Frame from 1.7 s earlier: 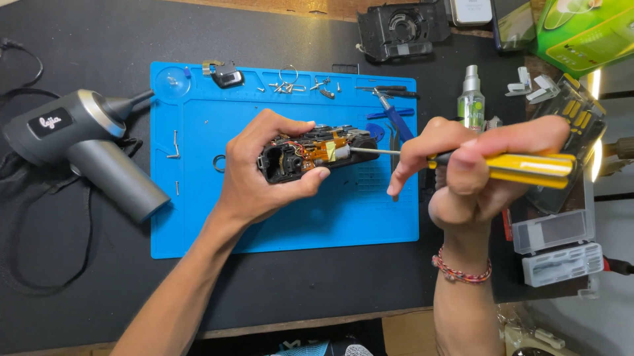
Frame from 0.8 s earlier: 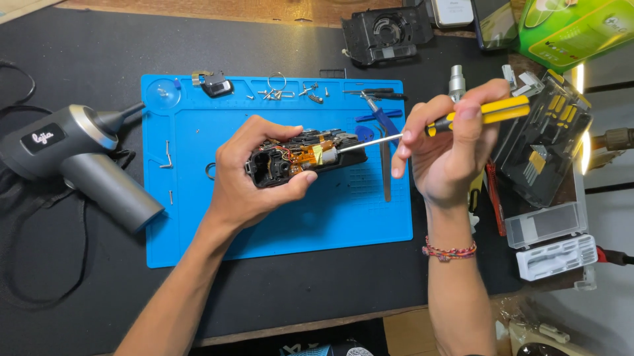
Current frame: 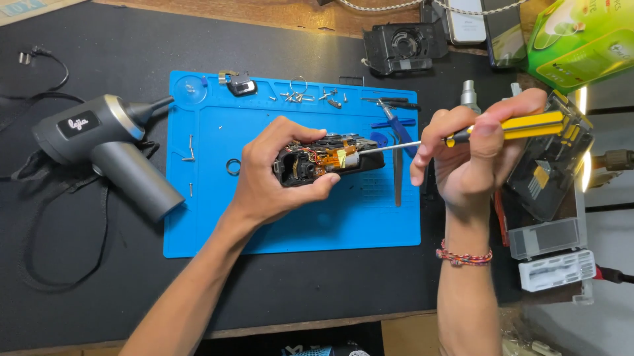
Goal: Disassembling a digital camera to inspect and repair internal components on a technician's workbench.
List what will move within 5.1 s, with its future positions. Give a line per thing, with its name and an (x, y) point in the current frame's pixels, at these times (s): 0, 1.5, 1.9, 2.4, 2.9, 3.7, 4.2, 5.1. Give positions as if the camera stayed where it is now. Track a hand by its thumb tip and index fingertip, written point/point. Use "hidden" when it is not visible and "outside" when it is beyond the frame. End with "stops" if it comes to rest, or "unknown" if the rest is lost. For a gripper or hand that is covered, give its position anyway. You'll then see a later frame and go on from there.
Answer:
partly disassembled black camera: (327, 160) (333, 158) (332, 157) (334, 157) (334, 155) (332, 154) (325, 149) (314, 162)
yellow-handled screwdriver: (485, 133) (519, 142) (504, 130) (524, 181) (472, 214) (488, 124) (406, 155) hidden
small silver cylindrical motor: (350, 159) (354, 154) (351, 156) (353, 156) (353, 153) (352, 150) (345, 145) hidden
right hand: (484, 111)/(489, 120) (509, 128)/(503, 129) (499, 114)/(493, 121) (505, 176)/(512, 170) (440, 203)/(456, 195) (493, 111)/(481, 116) (378, 173)/(388, 150) (333, 167)/(343, 162)

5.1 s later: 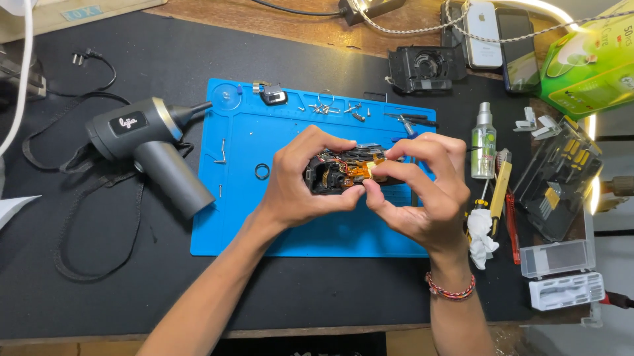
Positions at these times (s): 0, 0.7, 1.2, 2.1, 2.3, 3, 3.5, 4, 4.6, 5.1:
partly disassembled black camera: (347, 170) (345, 169) (348, 168) (348, 169) (347, 170) (340, 157) (341, 158) (344, 162) stops
small silver cylindrical motor: hidden hidden (374, 170) (374, 173) (374, 174) (364, 153) (363, 154) (364, 161) stops
left hand: (365, 187)/(356, 143) (362, 186)/(353, 142) (361, 186)/(351, 143) (361, 186)/(352, 145) (361, 187)/(351, 144) (356, 169)/(339, 133) (356, 171)/(338, 135) (357, 179)/(338, 141) (358, 183)/(343, 142) (360, 180)/(344, 142)
right hand: (365, 176)/(374, 172) (375, 165)/(375, 172) (394, 166)/(391, 159) (380, 177)/(384, 166) (377, 178)/(385, 168) (378, 155)/(381, 152) (367, 161)/(378, 149) (370, 161)/(379, 147) (374, 175)/(380, 153) (371, 173)/(377, 152)

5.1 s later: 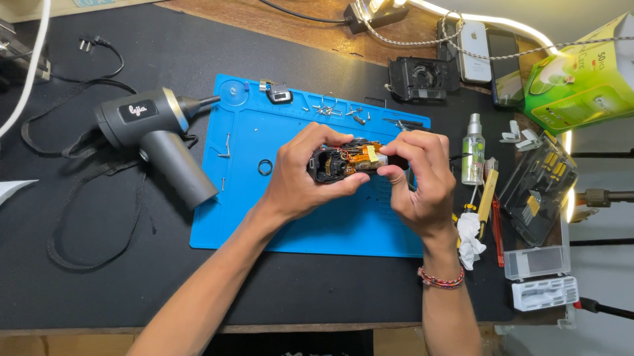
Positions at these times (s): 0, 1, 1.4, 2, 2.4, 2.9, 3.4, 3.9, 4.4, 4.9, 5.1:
small silver cylindrical motor: (372, 161) (374, 161) (373, 158) (375, 158) (379, 155) (397, 153) (395, 152) (389, 164) (393, 164) stops
right hand: (377, 170)/(382, 151) (380, 167)/(382, 150) (380, 166)/(381, 147) (383, 163)/(385, 147) (385, 156)/(389, 141) (410, 150)/(405, 136) (405, 150)/(405, 136) (401, 165)/(403, 151) (394, 168)/(403, 153) stops

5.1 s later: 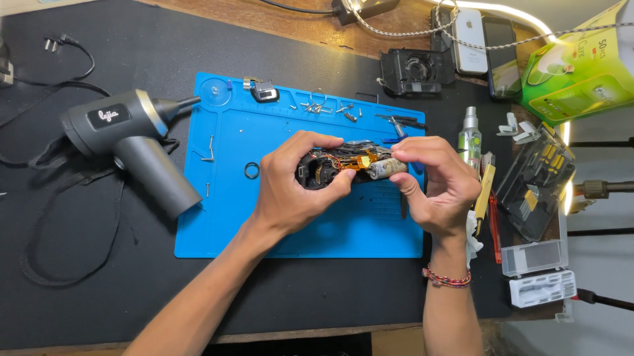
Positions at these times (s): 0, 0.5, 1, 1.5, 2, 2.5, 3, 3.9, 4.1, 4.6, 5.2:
small silver cylindrical motor: (387, 168) (388, 160) (389, 155) (388, 154) (389, 156) (392, 162) (400, 161) (387, 155) (388, 155) (389, 155) (386, 163)
left hand: (355, 172)/(341, 143) (354, 162)/(339, 142) (354, 156)/(342, 141) (350, 152)/(337, 140) (347, 156)/(335, 141) (356, 163)/(340, 141) (360, 172)/(341, 152) (347, 160)/(342, 142) (352, 169)/(342, 142) (352, 158)/(342, 142) (351, 155)/(340, 141)
right hand: (389, 173)/(397, 155) (393, 163)/(399, 146) (394, 156)/(399, 141) (395, 157)/(399, 141) (392, 159)/(399, 143) (399, 164)/(403, 148) (407, 165)/(410, 148) (396, 160)/(400, 146) (396, 157)/(401, 146) (394, 158)/(402, 146) (390, 168)/(400, 155)

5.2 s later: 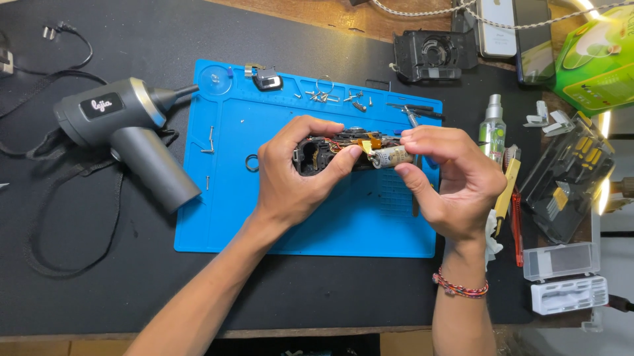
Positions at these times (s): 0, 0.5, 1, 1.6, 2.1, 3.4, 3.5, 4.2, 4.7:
small silver cylindrical motor: (393, 156) (391, 161) (380, 161) (365, 162) (365, 163) (375, 164) stops
left hand: (354, 147)/(343, 132) (356, 147)/(341, 135) (355, 148)/(340, 137) (352, 144)/(340, 137) (344, 148)/(338, 137) (362, 170)/(337, 134) (361, 170)/(339, 133) (359, 166)/(335, 136) (358, 161)/(334, 136)
right hand: (398, 162)/(410, 147) (401, 162)/(408, 153) (389, 163)/(398, 157) (379, 159)/(380, 158) (387, 162)/(383, 157) (386, 172)/(379, 139) (385, 170)/(380, 137) (376, 176)/(378, 138) (374, 177)/(383, 153)

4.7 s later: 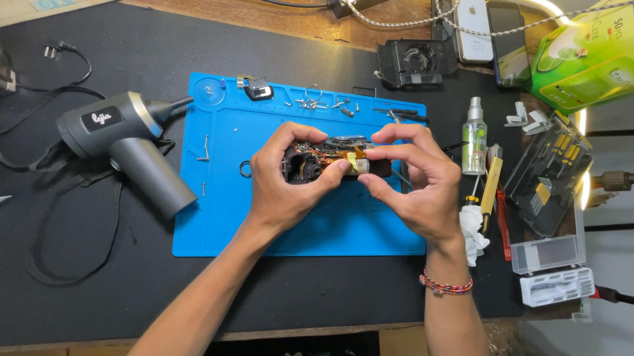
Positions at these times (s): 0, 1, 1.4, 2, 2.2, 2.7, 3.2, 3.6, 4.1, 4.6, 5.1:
small silver cylindrical motor: (359, 166) (359, 166) (361, 175) (369, 186) (370, 185) (370, 187) (351, 173) (335, 185) (331, 195) (346, 170) (349, 172)
left hand: (344, 161)/(321, 139) (346, 165)/(322, 140) (348, 172)/(325, 146) (357, 183)/(336, 151) (358, 183)/(337, 151) (356, 185)/(338, 152) (333, 158)/(323, 135) (317, 178)/(323, 134) (310, 189)/(313, 129) (339, 183)/(307, 121) (343, 179)/(313, 124)
right hand: (361, 176)/(367, 153) (360, 177)/(366, 156) (360, 187)/(363, 154) (373, 171)/(373, 174) (375, 169)/(376, 176) (386, 169)/(380, 173) (366, 198)/(373, 144) (359, 191)/(373, 167) (354, 199)/(372, 180) (353, 180)/(357, 127) (353, 181)/(360, 133)

